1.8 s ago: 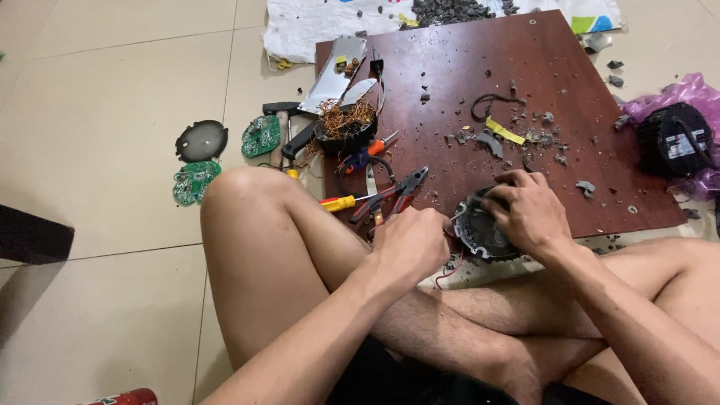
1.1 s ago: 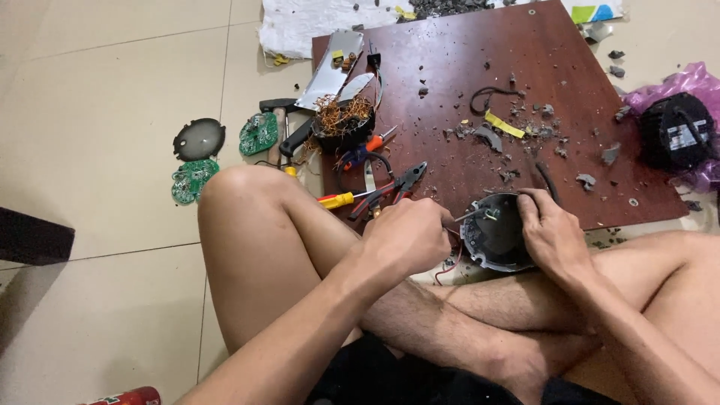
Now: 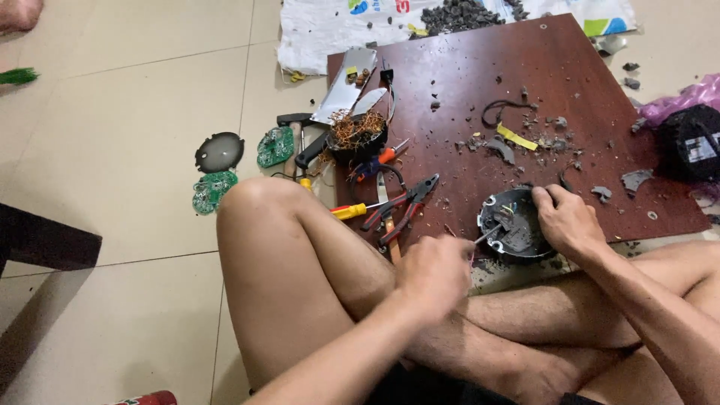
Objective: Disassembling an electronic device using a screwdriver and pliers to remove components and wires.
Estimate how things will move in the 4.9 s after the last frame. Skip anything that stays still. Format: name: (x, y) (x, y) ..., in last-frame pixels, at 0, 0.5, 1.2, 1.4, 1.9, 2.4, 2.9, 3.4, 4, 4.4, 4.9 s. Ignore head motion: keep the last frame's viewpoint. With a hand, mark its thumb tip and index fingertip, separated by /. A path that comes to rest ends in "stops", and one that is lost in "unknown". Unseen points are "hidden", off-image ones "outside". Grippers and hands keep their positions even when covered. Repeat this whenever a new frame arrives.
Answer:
round black motor housing with cable: (516, 225) (523, 231) (522, 223) (532, 225) (521, 225) (520, 224) (526, 230) (537, 219) (536, 220) (529, 227) (529, 228)
blue-handled flathead screwdriver: (472, 244) (510, 231) (468, 213) (440, 205) (443, 212) (440, 215) stops
yellow and red screwdriver: (362, 209) (362, 209) (362, 209) (362, 209) (362, 209) (362, 209) (362, 209) (365, 208) (466, 222) (476, 227) (478, 226)
left hand: (455, 264)/(471, 246) (491, 248)/(505, 242) (449, 237)/(456, 218) (420, 223)/(424, 219) (429, 245)/(431, 228) (429, 244)/(430, 228) (427, 235)/(431, 225) (349, 215)/(344, 211) (455, 233)/(454, 237) (480, 232)/(485, 228) (482, 232)/(487, 229)
right hand: (540, 189)/(539, 199) (543, 200)/(540, 207) (552, 194)/(555, 204) (522, 198)/(568, 210) (532, 208)/(556, 212) (524, 206)/(555, 212) (517, 215)/(539, 218) (552, 202)/(568, 210) (554, 203)/(572, 201) (539, 208)/(559, 202) (539, 209)/(556, 204)

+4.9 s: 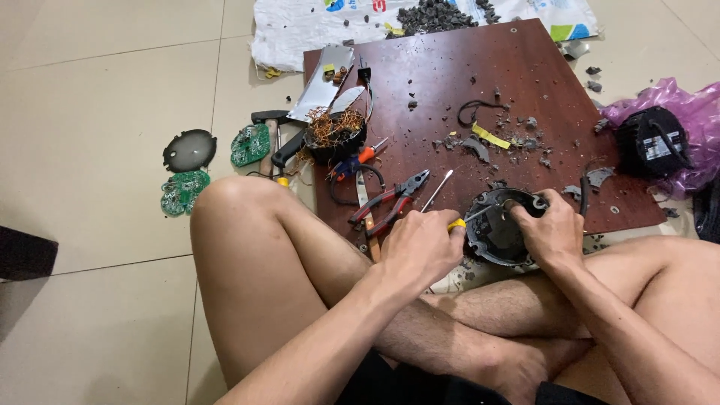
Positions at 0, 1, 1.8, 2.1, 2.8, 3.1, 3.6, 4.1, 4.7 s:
round black motor housing with cable: (503, 227) (502, 229) (496, 235) (500, 235) (499, 239) stops
yellow and red screwdriver: (457, 225) (459, 227) (454, 243) (452, 245) (453, 247) (457, 243) (448, 242) (450, 240) (450, 249)
left hand: (460, 231)/(464, 229) (462, 234)/(467, 225) (446, 260)/(433, 240) (448, 238)/(456, 251) (459, 253)/(445, 260) (453, 247)/(447, 259) (442, 238)/(436, 259) (449, 245)/(437, 264) (452, 240)/(449, 268)
right hand: (512, 209)/(527, 205) (511, 211)/(525, 206) (499, 215)/(520, 198) (506, 216)/(527, 202) (504, 221)/(525, 206) stops

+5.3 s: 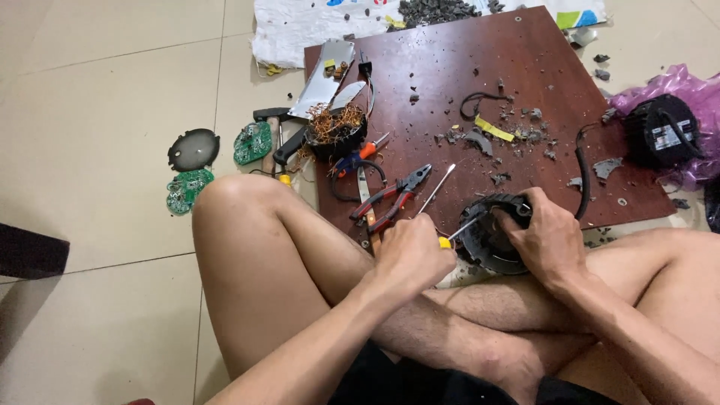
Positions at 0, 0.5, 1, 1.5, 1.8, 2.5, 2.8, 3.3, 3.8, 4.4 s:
left hand: (446, 255)/(428, 250) (456, 263)/(440, 257) (448, 255)/(435, 257) (455, 252)/(433, 247) (455, 242)/(433, 238) (438, 239)/(430, 237) (451, 234)/(435, 248) (450, 232)/(434, 243) (452, 245)/(434, 253) (443, 247)/(434, 250)
right hand: (501, 217)/(520, 202) (501, 217)/(520, 204) (503, 215)/(521, 202) (500, 216)/(520, 203) (498, 215)/(519, 204) (505, 212)/(530, 201) stops

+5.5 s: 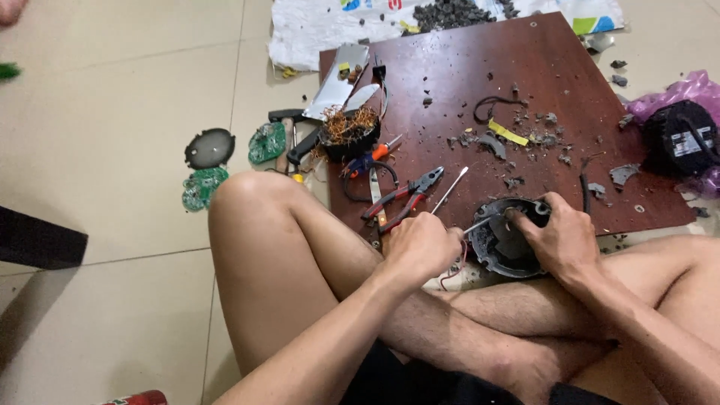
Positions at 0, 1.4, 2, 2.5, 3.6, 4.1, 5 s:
round black motor housing with cable: (510, 237) (507, 223) (509, 226) (508, 227) (526, 197) (483, 202) (490, 189)
left hand: (451, 239)/(441, 260) (465, 245)/(455, 243) (459, 249)/(452, 242) (456, 242)/(449, 237) (546, 238)/(502, 178) (501, 185)/(473, 191) (471, 170)/(446, 188)
right hand: (509, 217)/(540, 204) (504, 209)/(527, 215) (503, 211)/(526, 215) (509, 207)/(525, 199) (526, 208)/(521, 201) (544, 202)/(539, 185) (511, 244)/(509, 238)

